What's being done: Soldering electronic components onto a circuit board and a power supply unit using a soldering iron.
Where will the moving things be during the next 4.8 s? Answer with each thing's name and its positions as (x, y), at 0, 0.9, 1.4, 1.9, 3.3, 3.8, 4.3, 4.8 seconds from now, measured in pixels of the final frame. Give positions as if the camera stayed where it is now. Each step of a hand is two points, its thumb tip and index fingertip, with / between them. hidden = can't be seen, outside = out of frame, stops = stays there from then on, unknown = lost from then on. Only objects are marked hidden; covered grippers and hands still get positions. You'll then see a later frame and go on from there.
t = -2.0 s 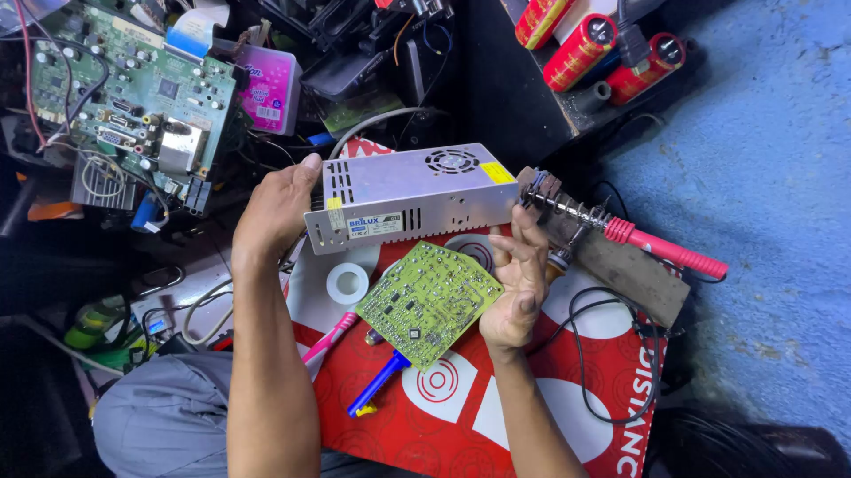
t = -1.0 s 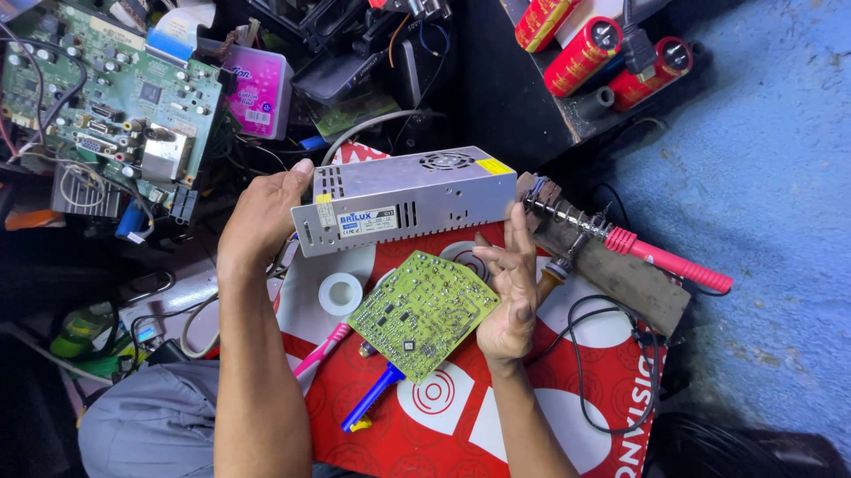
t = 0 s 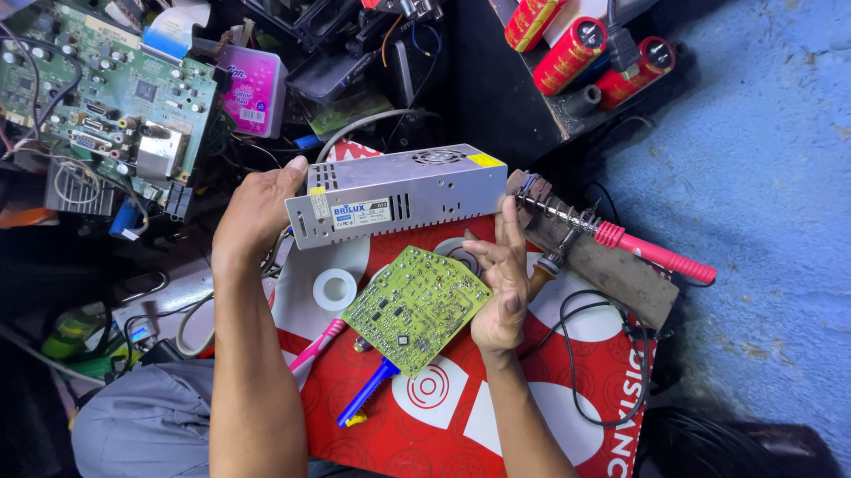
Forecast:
right hand: (510, 298)/(469, 245) (505, 299)/(462, 244) (506, 302)/(463, 246) (510, 300)/(466, 246) (518, 292)/(473, 241) (515, 286)/(476, 241) (523, 279)/(491, 239) (473, 250)/(469, 246)

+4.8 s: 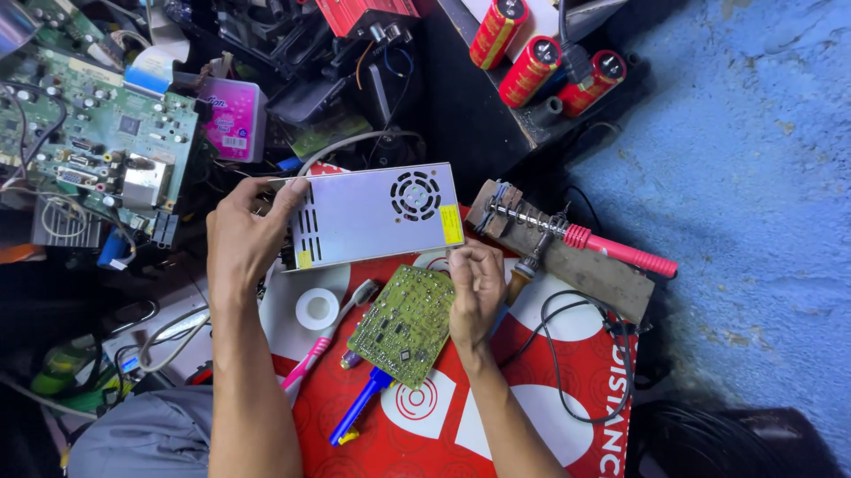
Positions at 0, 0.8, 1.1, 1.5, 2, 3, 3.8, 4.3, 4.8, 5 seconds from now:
left hand: (303, 182)/(283, 187) (300, 184)/(281, 174) (239, 169)/(287, 187) (198, 164)/(279, 185) (198, 165)/(278, 187) (263, 178)/(286, 187) (278, 191)/(289, 208) (271, 250)/(272, 245) (291, 266)/(293, 262) (290, 259)/(289, 260)
right hand: (452, 258)/(449, 255) (445, 255)/(463, 240) (443, 253)/(463, 230) (444, 251)/(469, 224) stops

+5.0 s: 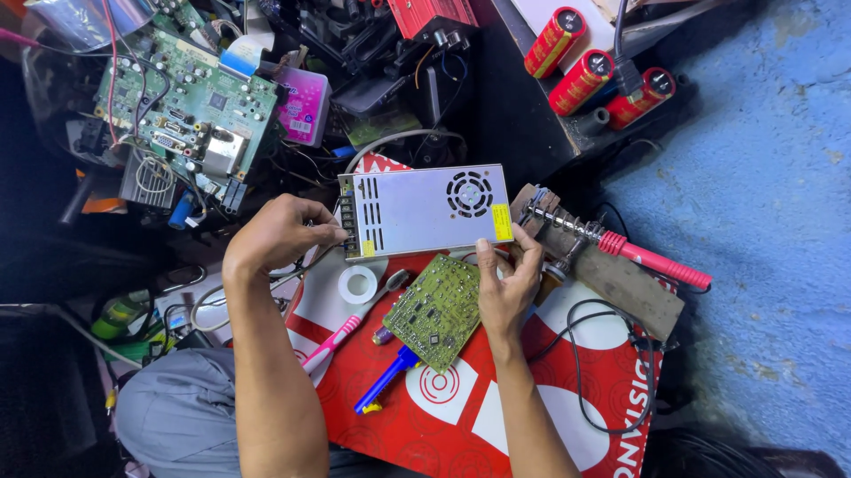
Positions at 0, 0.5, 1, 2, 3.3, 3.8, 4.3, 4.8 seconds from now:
left hand: (340, 237)/(338, 239) (339, 244)/(339, 243) (331, 237)/(330, 237) (315, 151)/(309, 148) (329, 149)/(329, 141) (339, 158)/(335, 169) (324, 154)/(330, 144) (330, 150)/(335, 146)

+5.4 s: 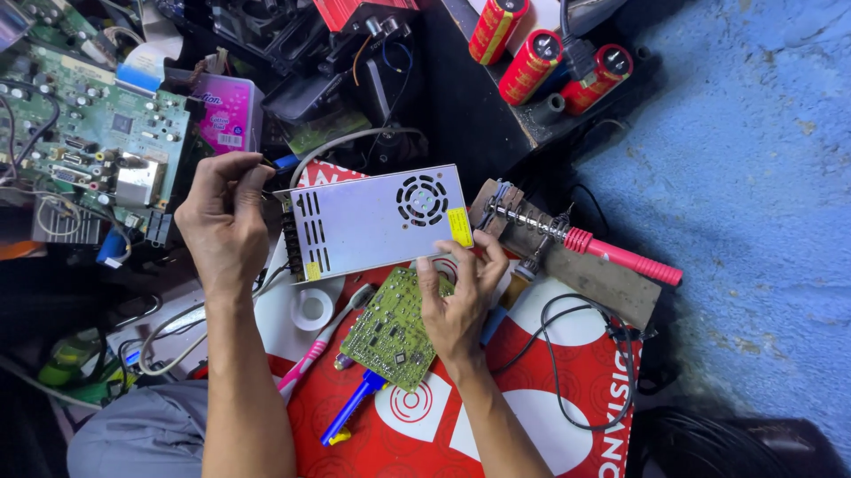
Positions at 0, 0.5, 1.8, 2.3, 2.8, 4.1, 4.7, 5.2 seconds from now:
thin solder wire: (277, 170) (295, 180) (366, 249) (372, 266) (381, 261) (376, 222) (379, 220) (383, 216)
left hand: (255, 160)/(257, 155) (280, 167)/(280, 163) (351, 243)/(351, 243) (362, 260)/(364, 259) (365, 251)/(364, 250) (351, 210)/(348, 215) (355, 208)/(350, 216) (357, 205)/(354, 214)
right hand: (422, 262)/(440, 251) (414, 267)/(432, 248) (388, 294)/(415, 254) (396, 293)/(407, 264) (410, 277)/(406, 275) (499, 331)/(452, 324) (517, 364)/(490, 343) (531, 357)/(499, 338)

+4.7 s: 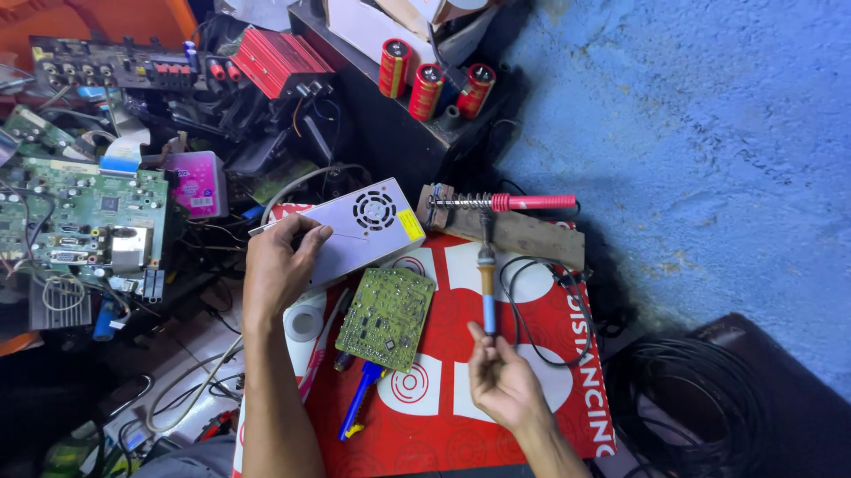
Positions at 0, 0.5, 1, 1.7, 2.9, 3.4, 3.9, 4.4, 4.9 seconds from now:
blue and yellow soldering iron: (487, 270) (490, 276) (507, 285) (520, 299) (389, 173) (380, 178) (389, 169) (377, 182) (368, 190)
thin solder wire: (347, 235) (349, 232) (348, 235) (348, 236) (328, 205) (317, 204) (339, 205) (352, 214) (354, 220)
left hand: (325, 230)/(322, 238) (326, 226)/(325, 237) (326, 229)/(323, 238) (325, 230)/(323, 239) (311, 208)/(306, 206) (297, 206)/(297, 205) (321, 206)/(324, 209) (340, 216)/(339, 215) (339, 219)/(342, 220)
right hand: (497, 337)/(470, 328) (506, 326)/(477, 321) (547, 328)/(523, 326) (565, 324)/(541, 321) (419, 188)/(413, 181) (431, 185)/(392, 171) (380, 210)/(385, 194) (371, 217)/(383, 207) (388, 208)/(374, 189)

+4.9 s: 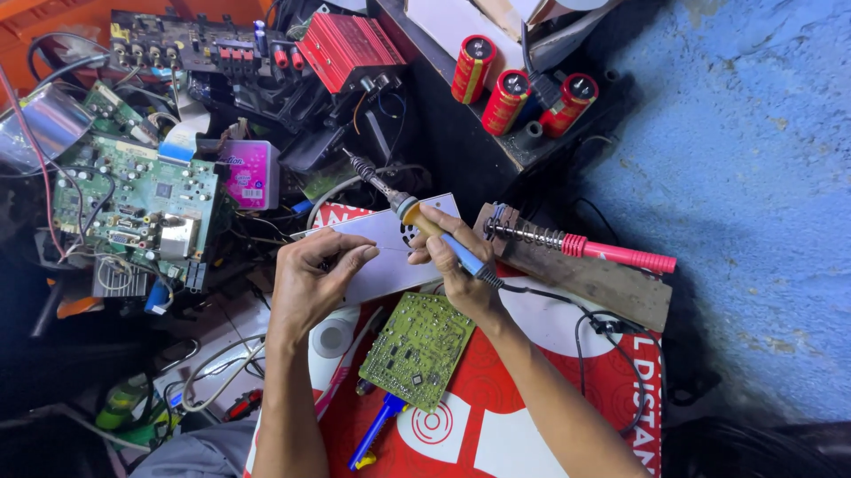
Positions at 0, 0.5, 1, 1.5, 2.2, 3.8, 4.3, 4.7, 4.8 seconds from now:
blue and yellow soldering iron: (414, 214) (416, 224) (424, 215) (421, 220) (425, 218) hidden (437, 243) stops
right hand: (432, 240)/(421, 213) (439, 234)/(426, 216) (447, 232)/(433, 212) (444, 239)/(432, 214) (450, 237)/(438, 211) unknown

